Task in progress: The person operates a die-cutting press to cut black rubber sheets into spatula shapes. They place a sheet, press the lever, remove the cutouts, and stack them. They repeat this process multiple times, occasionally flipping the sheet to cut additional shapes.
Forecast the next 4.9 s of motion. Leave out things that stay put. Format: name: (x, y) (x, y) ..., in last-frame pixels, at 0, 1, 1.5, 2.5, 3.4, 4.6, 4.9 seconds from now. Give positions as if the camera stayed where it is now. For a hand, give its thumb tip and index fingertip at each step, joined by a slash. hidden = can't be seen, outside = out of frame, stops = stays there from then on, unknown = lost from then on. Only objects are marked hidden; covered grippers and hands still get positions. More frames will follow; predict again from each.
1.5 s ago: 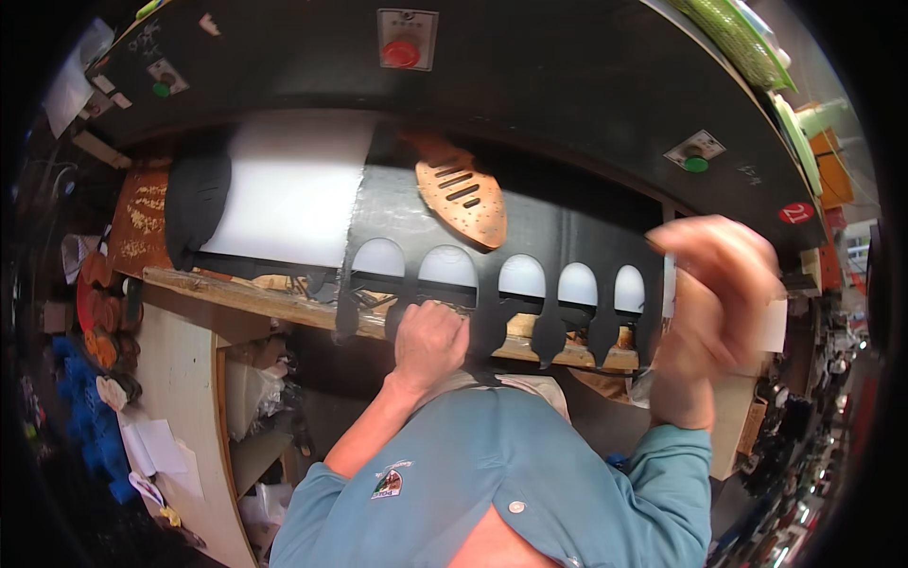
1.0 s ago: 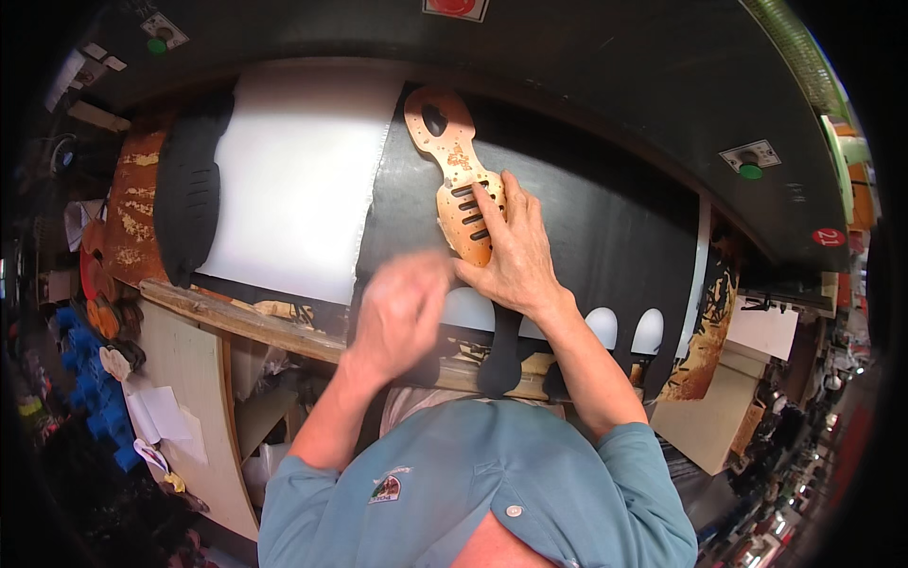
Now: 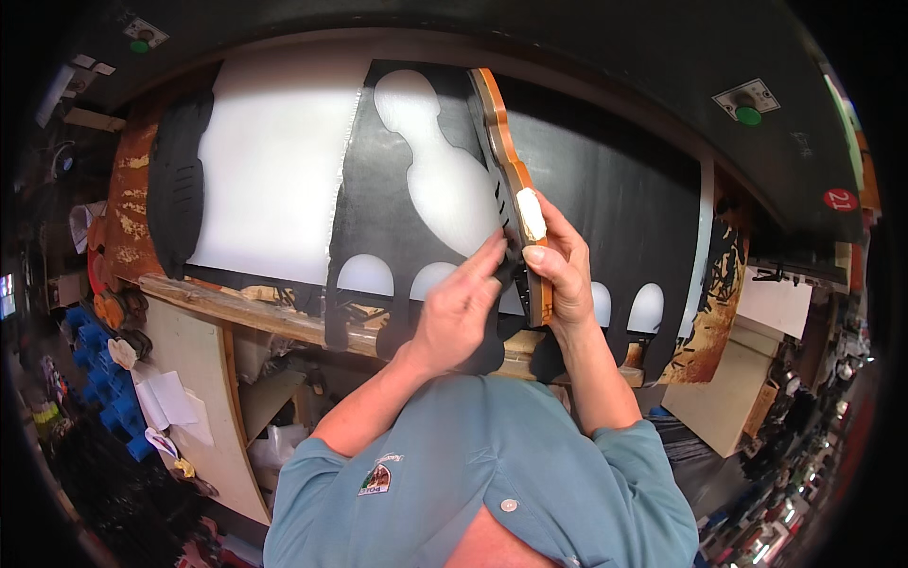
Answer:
orange wooden cutting die: (516, 192) (555, 188) (555, 188) (560, 207) (541, 171) hidden hidden
black rubber sheet with cut holes: (553, 192) (553, 192) (553, 192) (553, 192) (553, 192) (559, 279) (556, 270)
black slotted rubber cutout: (494, 177) (412, 210) (446, 193) (183, 180) stops
sliding press table with white board: (333, 199) (333, 199) (333, 199) (333, 199) (333, 199) (409, 275) (402, 274)
left hand: (499, 289)/(499, 242) (363, 252)/(376, 227) (430, 177)/(454, 145) (364, 164)/(357, 133) (435, 192)/(435, 157) (474, 295)/(463, 299) (474, 294)/(461, 295)
right hand: (528, 253)/(519, 193) (492, 190)/(508, 146) (459, 132)/(451, 115) (573, 284)/(617, 228) (554, 256)/(576, 186) (608, 309)/(611, 317) (612, 310)/(616, 315)

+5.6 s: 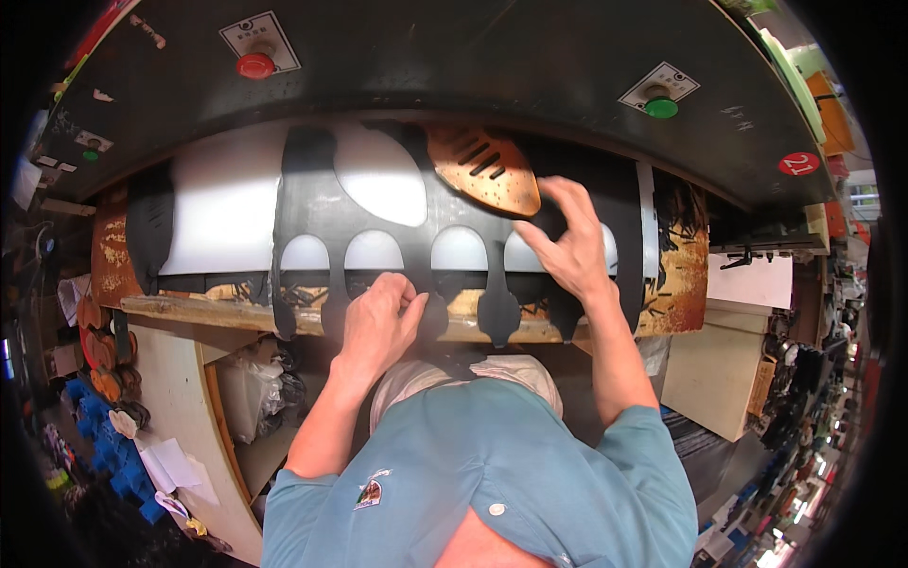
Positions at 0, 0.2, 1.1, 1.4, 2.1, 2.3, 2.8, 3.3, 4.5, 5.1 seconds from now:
orange wooden cutting die: (465, 149) (453, 141) (517, 169) (540, 177) (573, 192) (580, 195) (580, 195) (580, 195) (751, 210) (683, 216)
black rubber sheet with cut holes: (454, 213) (452, 198) (452, 198) (452, 198) (452, 198) (452, 198) (452, 198) (452, 198) (504, 209) (509, 211)
black slotted rubber cutout: hidden hidden (501, 183) (487, 219) (340, 192) (360, 203) (408, 206) (212, 184) (148, 225) (148, 225)
sliding press table with white board: (319, 227) (313, 200) stops
left hand: (419, 295)/(407, 295) (403, 203)/(400, 177) (548, 278)/(516, 198) (447, 227)/(449, 211) (280, 199)/(287, 185) (320, 201)/(325, 198) (359, 176)/(382, 150) (176, 191)/(172, 191) (488, 261)/(489, 249) (628, 232)/(633, 204)
right hand: (521, 226)/(542, 185) (478, 217)/(481, 143) (530, 227)/(522, 189) (559, 219)/(538, 183) (555, 250)/(580, 205) (500, 186)/(510, 150) (395, 127)/(389, 119) (585, 118)/(571, 125) (765, 298)/(738, 218) (672, 255)/(686, 240)

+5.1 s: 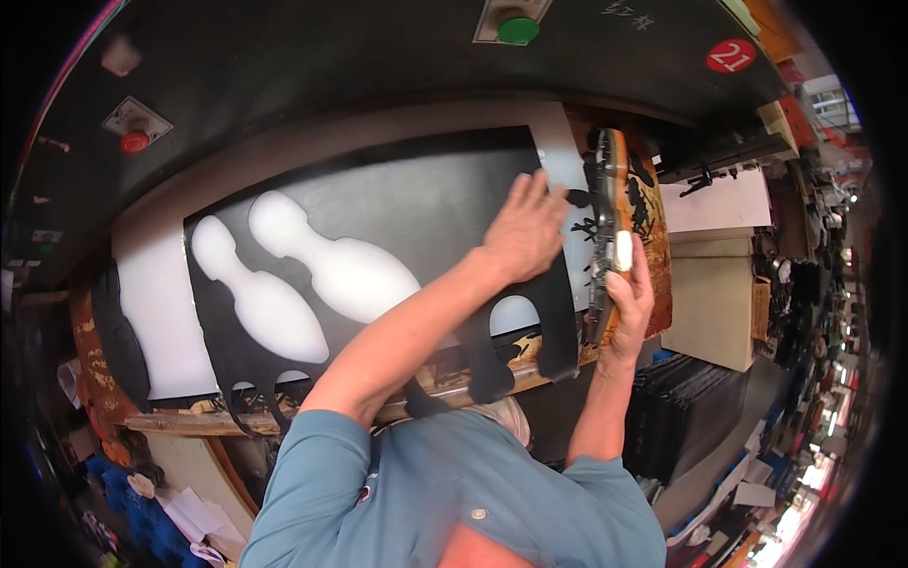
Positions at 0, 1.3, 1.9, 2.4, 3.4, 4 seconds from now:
orange wooden cutting die: (611, 234) (415, 220) (455, 285) (455, 285) (455, 285) (399, 226)
black rubber sheet with cut holes: (418, 256) (418, 256) (414, 290) (398, 321) (392, 333) (361, 279)
sliding press table with white board: (270, 291) (270, 291) (263, 285) (276, 309) (276, 287) (267, 291)
left hand: (559, 241)/(561, 206) (320, 207)/(327, 176) (403, 374)/(399, 376) (402, 345)/(392, 352) (414, 354)/(400, 358) (353, 234)/(327, 204)
right hand: (607, 274)/(631, 235) (482, 280)/(500, 204) (509, 250)/(531, 213) (544, 279)/(551, 288) (510, 322)/(518, 324) (479, 271)/(448, 205)

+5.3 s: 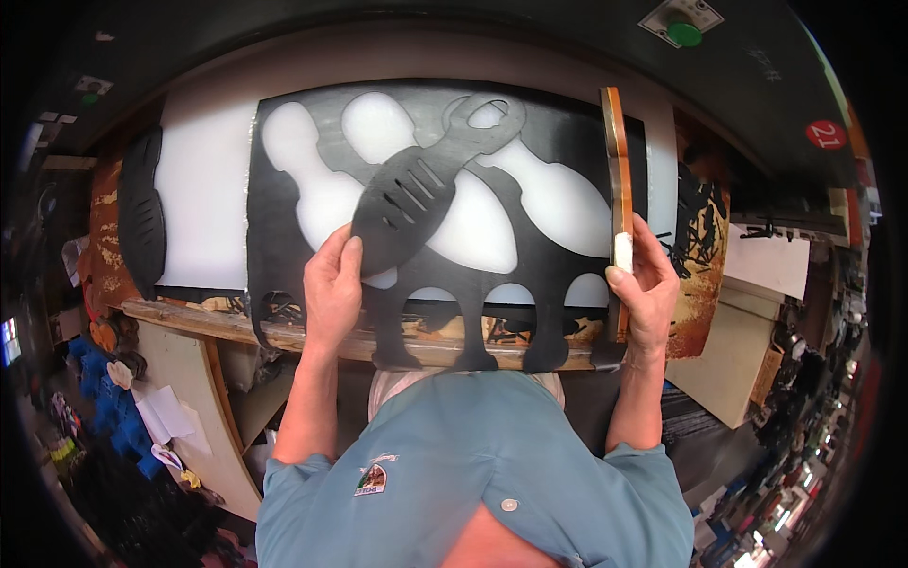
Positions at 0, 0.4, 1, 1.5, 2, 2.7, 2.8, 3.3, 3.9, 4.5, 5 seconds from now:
orange wooden cutting die: (620, 213) (609, 196) (615, 192) (636, 220) (685, 229) (676, 218) (662, 211) (584, 201) (597, 191) (681, 232) (681, 232)
black rubber sheet with cut holes: (504, 206) (504, 206) (504, 206) (533, 210) (505, 240) (471, 238) (467, 237) (458, 244) (455, 246) (411, 259) (461, 276)
black slotted rubber cutout: (426, 182) (317, 141) (144, 208) stops
left hand: (359, 236)/(370, 217) (269, 194)/(262, 179) (331, 160)/(316, 128) (528, 242)/(525, 230) (510, 284)/(509, 274) (271, 193)/(244, 178) (263, 195)/(240, 180) (259, 193)/(238, 178) (240, 193)/(218, 180) (200, 244)/(184, 241) (197, 240)/(204, 231)
right hand: (607, 270)/(626, 216) (593, 262)/(631, 213) (594, 260)/(632, 213) (624, 283)/(647, 221) (725, 262)/(691, 216) (643, 257)/(679, 224) (633, 259)/(668, 224) (635, 230)/(638, 204) (576, 269)/(612, 208) (590, 239)/(623, 204) (563, 256)/(594, 248)

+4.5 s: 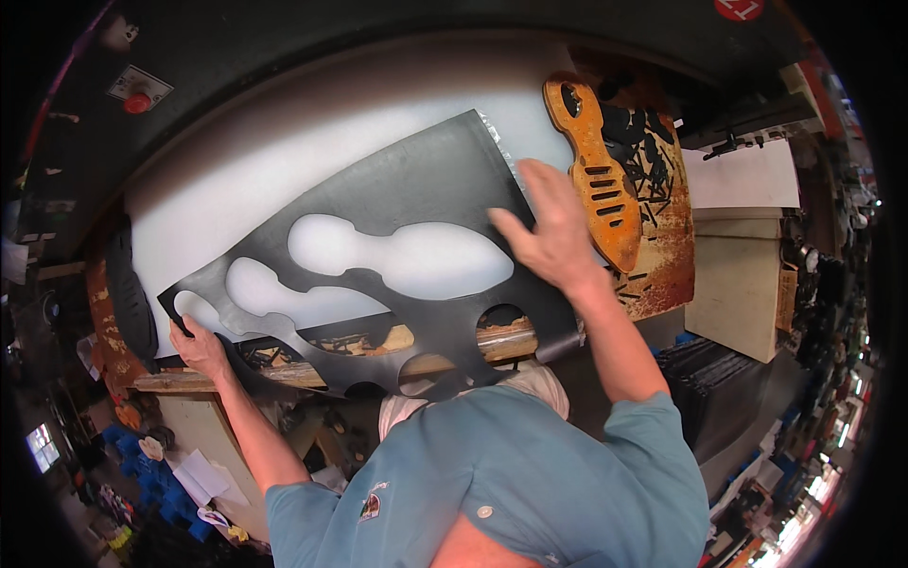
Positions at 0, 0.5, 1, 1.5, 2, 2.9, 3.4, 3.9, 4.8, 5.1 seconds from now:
black rubber sheet with cut holes: (369, 284) (373, 279) (392, 344) (643, 466) outside outside outside outside (480, 467) (480, 467)
left hand: (183, 316)/(171, 317) (179, 314)/(185, 305) (203, 288)/(218, 276) (499, 398)/(509, 372) (613, 547)/(619, 540) (622, 526)/(620, 523) (630, 564)/(624, 564) outside (602, 443)/(600, 438) (659, 414)/(655, 411)
right hand: (506, 215)/(527, 168) (482, 241)/(522, 222) (496, 384)/(506, 397) (579, 509)/(567, 518) outside outside outside outside (482, 492)/(470, 490) (550, 486)/(542, 484)

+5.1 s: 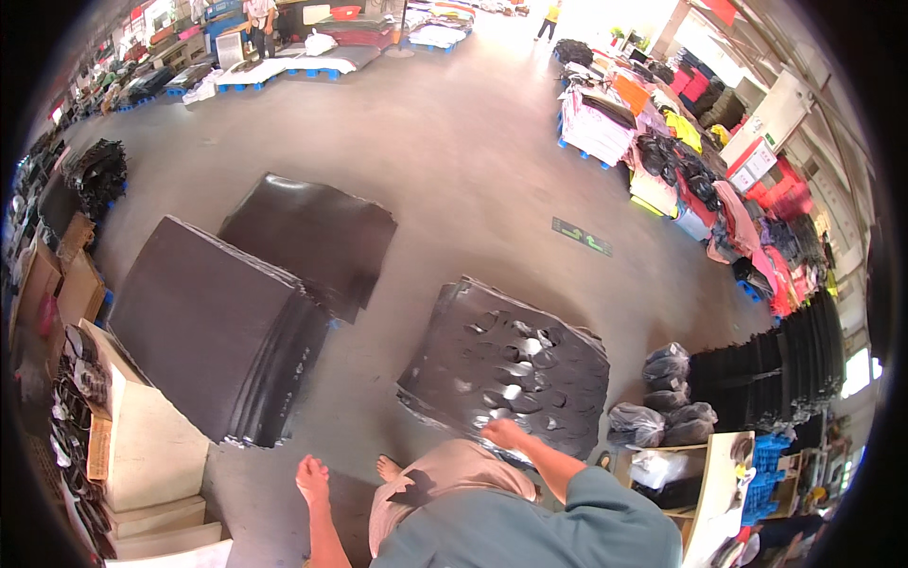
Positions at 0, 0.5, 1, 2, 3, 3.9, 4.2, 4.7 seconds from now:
uncut black rubber sheet: (196, 319) (196, 319) (196, 319) (195, 322) (215, 341) (121, 329) (56, 311) (89, 393)
left hand: (311, 459)/(312, 455) (220, 432)/(217, 431) (188, 369)/(173, 369) (191, 347)/(169, 346) (177, 394)/(172, 397) (99, 420)/(102, 424) unknown
right hand: (480, 435)/(485, 433) (338, 364)/(341, 365) (220, 296)/(218, 292) (143, 278)/(141, 258) (206, 344)/(212, 336) (72, 182)/(73, 162) unknown

